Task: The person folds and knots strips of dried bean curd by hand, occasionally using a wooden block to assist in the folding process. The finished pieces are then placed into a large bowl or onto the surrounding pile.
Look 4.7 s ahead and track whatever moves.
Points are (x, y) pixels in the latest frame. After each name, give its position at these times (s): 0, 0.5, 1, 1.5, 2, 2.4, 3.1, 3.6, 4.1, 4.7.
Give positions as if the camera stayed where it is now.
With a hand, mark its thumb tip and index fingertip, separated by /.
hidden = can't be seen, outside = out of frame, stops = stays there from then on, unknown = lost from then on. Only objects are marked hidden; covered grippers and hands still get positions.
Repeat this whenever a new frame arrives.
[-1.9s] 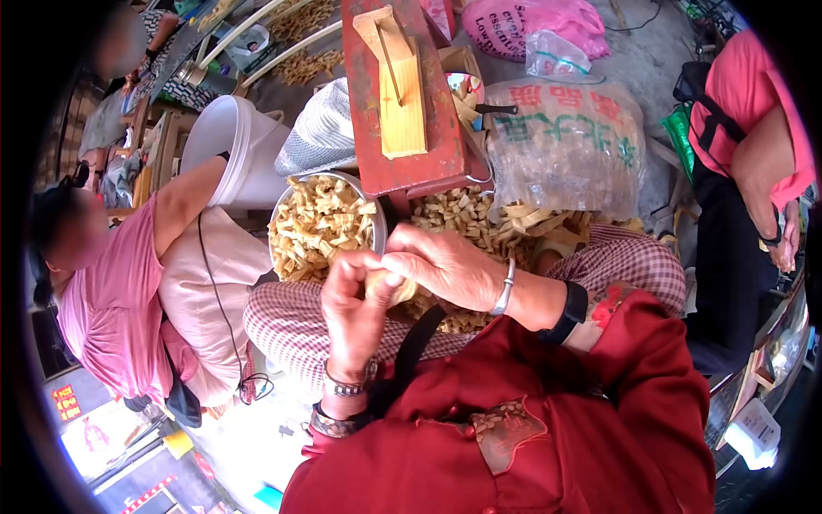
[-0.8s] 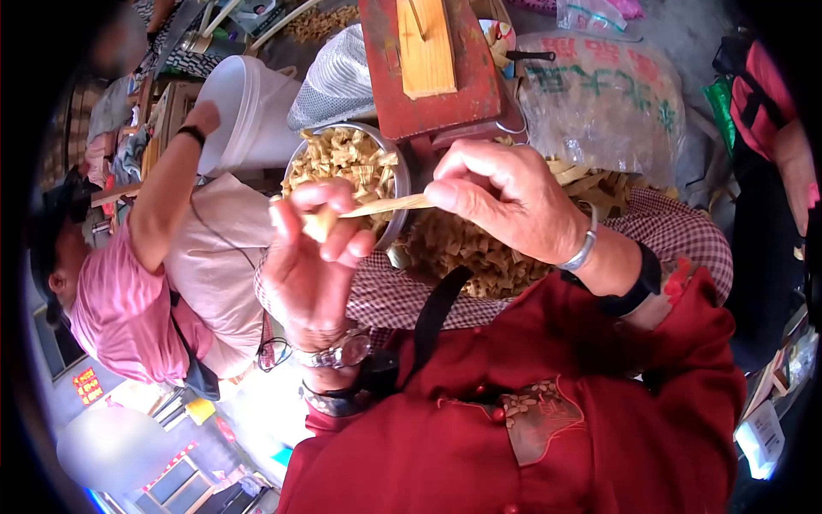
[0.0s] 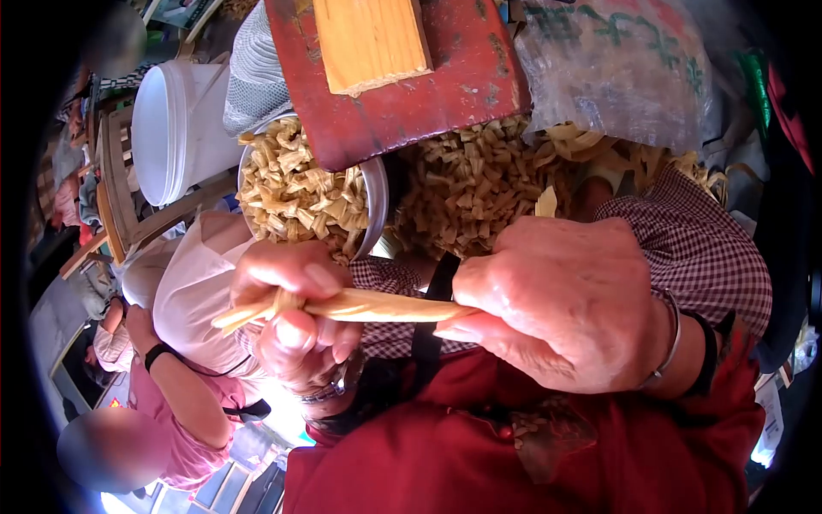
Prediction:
short dried bean curd strip: (372, 306) (353, 282) (368, 305) (338, 263) (417, 305) (427, 383) (393, 368) (391, 339) (369, 343) (378, 343)
left hand: (270, 324)/(305, 277) (221, 280)/(248, 261) (226, 311)/(248, 292) (237, 271)/(258, 243) (314, 432)/(331, 268) (320, 352)/(408, 266) (391, 394)/(403, 371) (375, 366)/(372, 348) (375, 318)/(380, 318) (393, 315)/(393, 315)
right hand: (449, 330)/(474, 297) (445, 316)/(469, 287) (482, 334)/(522, 312) (468, 278)/(484, 262) (505, 290)/(516, 283) (460, 375)/(457, 376) (407, 348)/(354, 324) (408, 339)/(410, 316) (395, 366)/(380, 366) (393, 363)/(397, 367)

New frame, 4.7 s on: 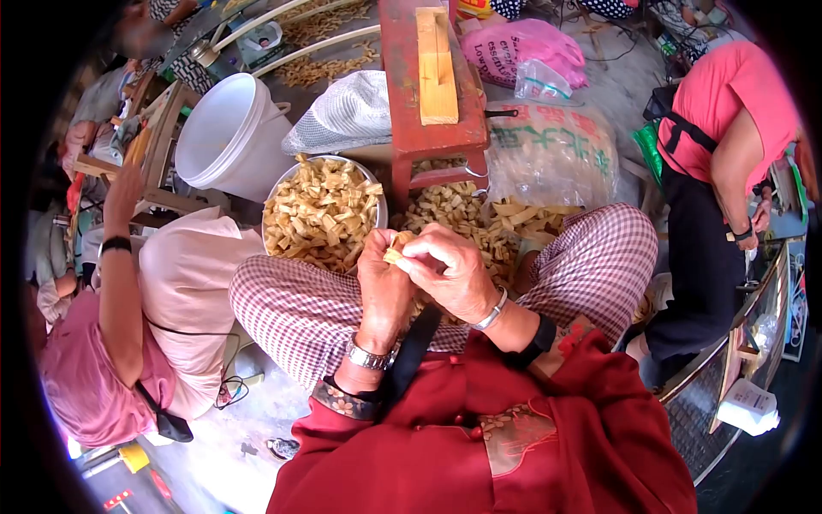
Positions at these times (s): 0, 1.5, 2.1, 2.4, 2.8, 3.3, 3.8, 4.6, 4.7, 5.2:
short dried bean curd strip: (396, 252) (419, 263) (445, 249) (449, 245) (448, 249) (455, 245) (465, 233) (445, 63) (441, 55) (438, 48)
left hand: (407, 240)/(407, 240) (418, 266)/(414, 248) (431, 283)/(443, 252) (435, 277)/(430, 233) (432, 278)/(428, 224) (438, 274)/(431, 229) (440, 260)/(438, 242) (425, 57)/(421, 62) (423, 48)/(420, 52) (422, 43)/(417, 47)
right hand: (405, 262)/(411, 255) (430, 246)/(426, 249) (460, 222)/(453, 229) (468, 217)/(461, 225) (459, 227)/(447, 240) (448, 244)/(450, 243) (495, 188)/(461, 224) (464, 50)/(468, 55) (461, 43)/(463, 49) (458, 38)/(463, 43)

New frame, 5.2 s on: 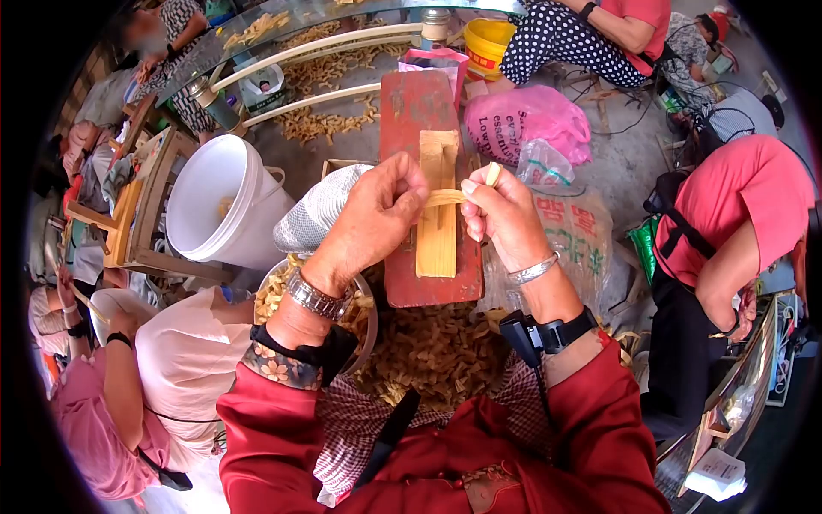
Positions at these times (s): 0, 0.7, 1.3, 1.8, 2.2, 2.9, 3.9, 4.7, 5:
short dried bean curd strip: (443, 197) (424, 207) (437, 200) (412, 200) (407, 214) (412, 337) hidden hidden hidden
long dried bean curd strip: hidden hidden hidden hidden hidden hidden (516, 354) (531, 352) (534, 354)
left hand: (425, 192)/(418, 195) (420, 200)/(421, 200) (424, 186)/(421, 194) (410, 190)/(406, 193) (398, 198)/(397, 206) (412, 327)/(405, 336) (438, 350)/(434, 345) (514, 369)/(505, 357) (515, 390)/(513, 356)
right hand: (467, 182)/(472, 187) (448, 256)/(458, 262) (458, 192)/(457, 199) (463, 200)/(462, 202) (495, 192)/(487, 183) (502, 351)/(496, 345) (467, 406)/(464, 392) (442, 464)/(446, 454) (437, 477)/(439, 466)

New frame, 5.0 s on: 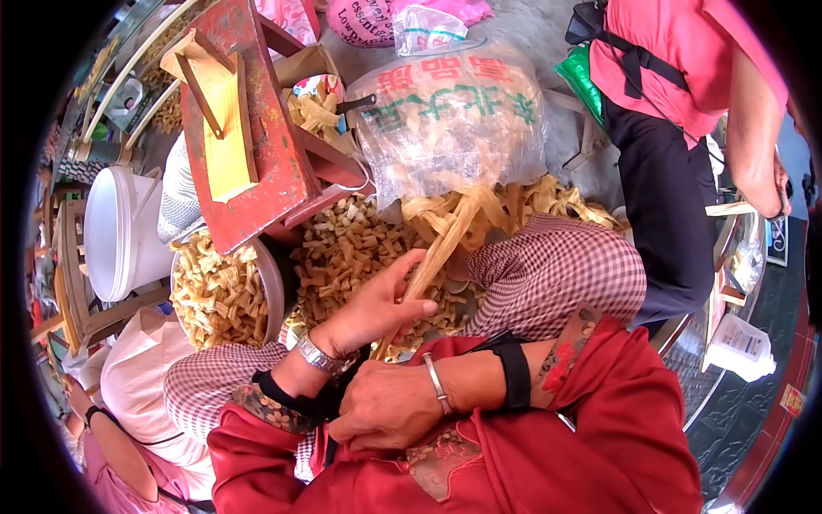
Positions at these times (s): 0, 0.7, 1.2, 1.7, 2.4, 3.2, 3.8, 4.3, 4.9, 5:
long dried bean curd strip: (443, 247) (429, 233) (419, 232) (360, 233) (381, 284) (448, 191) (336, 216) (335, 257) (269, 299) (248, 297)
left hand: (434, 303)/(426, 256) (399, 267)/(403, 281) (356, 303)/(366, 297) (278, 325)/(300, 329) (347, 281)/(354, 273) (314, 294)/(319, 293) (348, 264)/(397, 279) (304, 246)/(323, 265) (252, 284)/(239, 272) (232, 278)/(218, 272)
right hand: (360, 448)/(359, 432) (352, 416)/(344, 400) (341, 398)/(331, 384) (381, 200)/(359, 248) (316, 379)/(316, 361) (631, 63)/(602, 63) (337, 208)/(327, 221) (340, 224)/(330, 227) (248, 236)/(282, 271) (221, 250)/(273, 281)

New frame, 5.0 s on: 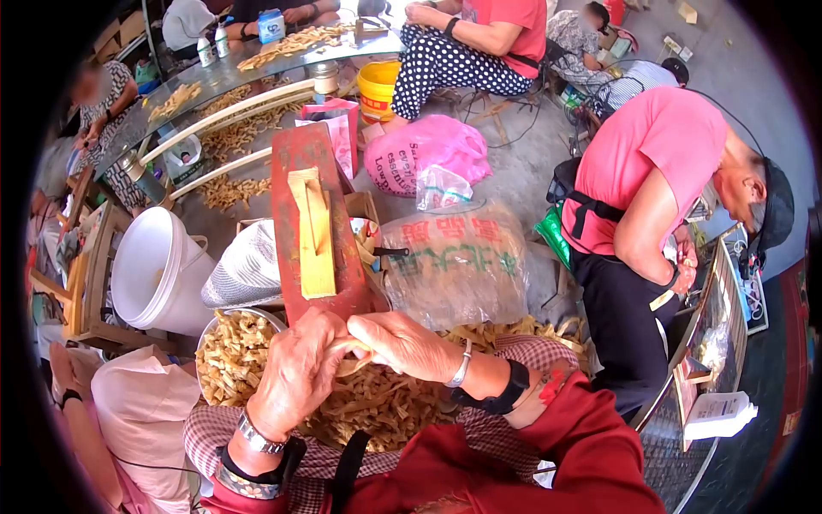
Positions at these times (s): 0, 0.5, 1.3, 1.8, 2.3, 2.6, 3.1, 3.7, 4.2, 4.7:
long dried bean curd strip: (352, 353) (345, 335) (331, 331) (337, 327) (331, 341) (320, 317) (326, 208) (315, 337) (355, 340) (339, 341)
left hand: (340, 342)/(339, 334) (336, 333)/(341, 291) (294, 302)/(343, 305) (254, 301)/(312, 314) (324, 324)/(328, 334) (275, 304)/(276, 304) (286, 205)/(289, 209) (328, 334)/(329, 355) (366, 344)/(375, 340) (331, 329)/(332, 319)
right hand: (354, 322)/(362, 351) (345, 302)/(330, 323) (351, 306)/(350, 309) (371, 321)/(379, 323) (349, 347)/(350, 338) (352, 321)/(363, 318) (350, 209)/(361, 208) (327, 335)/(339, 329) (352, 348)/(357, 347) (347, 323)/(357, 345)

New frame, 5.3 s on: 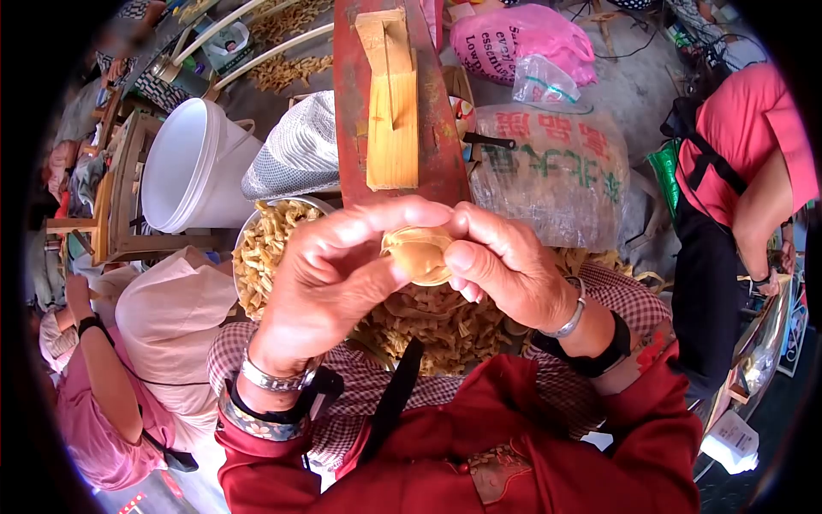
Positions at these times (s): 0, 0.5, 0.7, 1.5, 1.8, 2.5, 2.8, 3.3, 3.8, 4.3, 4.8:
long dried bean curd strip: (419, 253) (419, 259) (402, 266) (398, 229) (426, 96) (454, 80) (437, 103) (422, 133) (428, 175) (408, 258) (426, 313)
wooden block with cutting blade: (392, 105) (392, 105) (392, 105) (392, 105) (392, 105) (392, 105) (392, 105) (388, 101) (388, 129) (394, 138) (394, 138)
left hand: (420, 268)/(431, 194) (383, 221)/(446, 210) (354, 202)/(450, 237) (330, 197)/(342, 198) (331, 76)/(347, 83) (335, 146)/(326, 187) (359, 240)/(344, 248) (387, 153)/(368, 137) (396, 193)/(378, 156) (419, 270)/(437, 293) (423, 293)/(434, 303)
right hand: (447, 252)/(438, 254) (462, 235)/(466, 191) (450, 264)/(454, 235) (436, 243)/(448, 246) (451, 96)/(479, 108) (462, 93)/(477, 104) (443, 123)/(459, 122) (414, 149)/(427, 122) (425, 186)/(435, 151) (434, 273)/(431, 276) (441, 331)/(442, 320)

